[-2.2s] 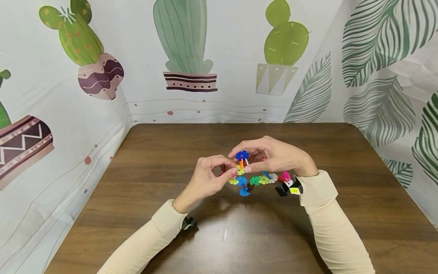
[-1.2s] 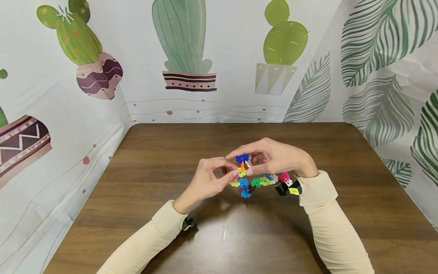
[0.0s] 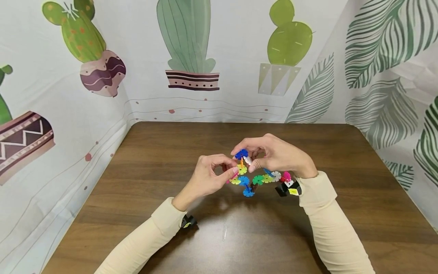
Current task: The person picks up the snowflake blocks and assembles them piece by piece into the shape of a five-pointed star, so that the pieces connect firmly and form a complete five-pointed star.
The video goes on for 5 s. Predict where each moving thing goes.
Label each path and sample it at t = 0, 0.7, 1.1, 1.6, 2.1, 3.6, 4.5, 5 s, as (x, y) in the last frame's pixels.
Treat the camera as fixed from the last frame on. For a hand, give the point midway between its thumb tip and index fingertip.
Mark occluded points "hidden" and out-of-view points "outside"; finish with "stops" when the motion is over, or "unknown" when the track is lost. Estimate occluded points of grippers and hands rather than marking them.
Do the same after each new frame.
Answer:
multicolored snowflake block chain: (248, 178) (246, 176) (245, 172) (245, 172) (244, 170) (252, 165) (249, 175) (250, 179)
left hand: (239, 171) (238, 169) (237, 166) (238, 167) (236, 163) (239, 162) (241, 166) (237, 165)
right hand: (242, 165) (243, 162) (244, 160) (242, 164) (243, 154) (244, 152) (251, 149) (268, 157)

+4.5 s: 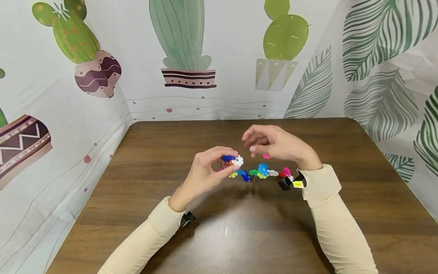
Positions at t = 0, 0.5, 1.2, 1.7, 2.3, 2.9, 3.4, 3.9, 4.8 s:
multicolored snowflake block chain: (247, 173) (248, 177) (249, 178) (248, 177) (248, 176) (248, 174) (245, 171) (245, 167) (249, 159)
pink snowflake block: (266, 156) (266, 156) (271, 152) (267, 149) (256, 144) (246, 158) (242, 157) (241, 153) (238, 145)
left hand: (239, 164) (235, 163) (237, 164) (236, 165) (236, 163) (234, 161) (234, 160) (233, 158) (228, 150)
right hand: (249, 146) (267, 154) (273, 153) (269, 149) (256, 145) (249, 160) (245, 161) (244, 157) (270, 140)

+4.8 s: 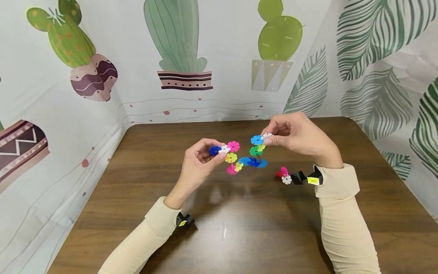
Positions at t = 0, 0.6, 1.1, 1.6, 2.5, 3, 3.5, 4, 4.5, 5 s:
multicolored snowflake block chain: (246, 160) (261, 150) (260, 152) (261, 152) (255, 153) (251, 158) (250, 160) (251, 163) (251, 152) (247, 152)
pink snowflake block: (233, 146) (254, 136) (254, 136) (254, 136) (246, 138) (243, 148) (241, 151) (240, 154) (242, 138) (241, 136)
white snowflake block: (263, 142) (263, 142) (263, 142) (257, 139) (238, 131) (248, 139) (249, 141) (251, 143) (256, 132) (257, 132)
left hand: (225, 151) (245, 137) (271, 144) (250, 148) (239, 130) (249, 140) (249, 143) (251, 145) (240, 135) (235, 140)
right hand: (266, 141) (286, 133) (288, 133) (290, 133) (280, 134) (272, 140) (271, 141) (269, 144) (278, 134) (283, 135)

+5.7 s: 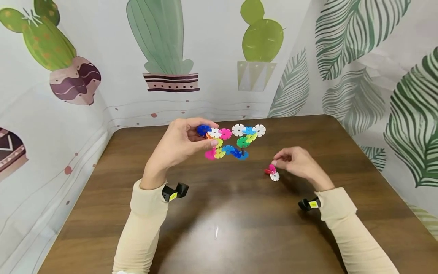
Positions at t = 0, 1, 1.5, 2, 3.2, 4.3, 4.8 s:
pink snowflake block: (225, 134) (223, 132) (226, 132) (227, 133) (228, 135) (228, 135) (222, 124)
small red, pink and white block cluster: (272, 172) (271, 104) (249, 121) (243, 129) (243, 131) (241, 133) (236, 118)
left hand: (218, 138) (217, 135) (220, 133) (221, 134) (223, 135) (226, 137) (219, 129)
right hand: (274, 163) (273, 106) (255, 119) (246, 127) (247, 127) (248, 133) (250, 127)

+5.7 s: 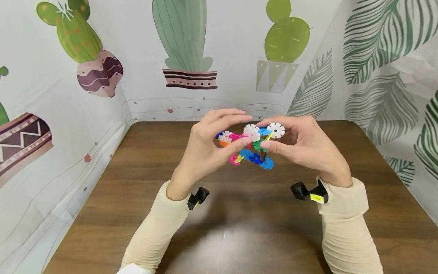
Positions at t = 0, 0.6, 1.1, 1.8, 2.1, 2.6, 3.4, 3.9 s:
pink snowflake block: (235, 138) (231, 140) (230, 141) (233, 144) (236, 145) (237, 144) (244, 144) hidden
small red, pink and white block cluster: (250, 134) (236, 130) (234, 128) (236, 130) (234, 129) (234, 128) (239, 129) hidden
left hand: (250, 131) (233, 127) (229, 123) (231, 127) (238, 132) (240, 135) (243, 136) unknown

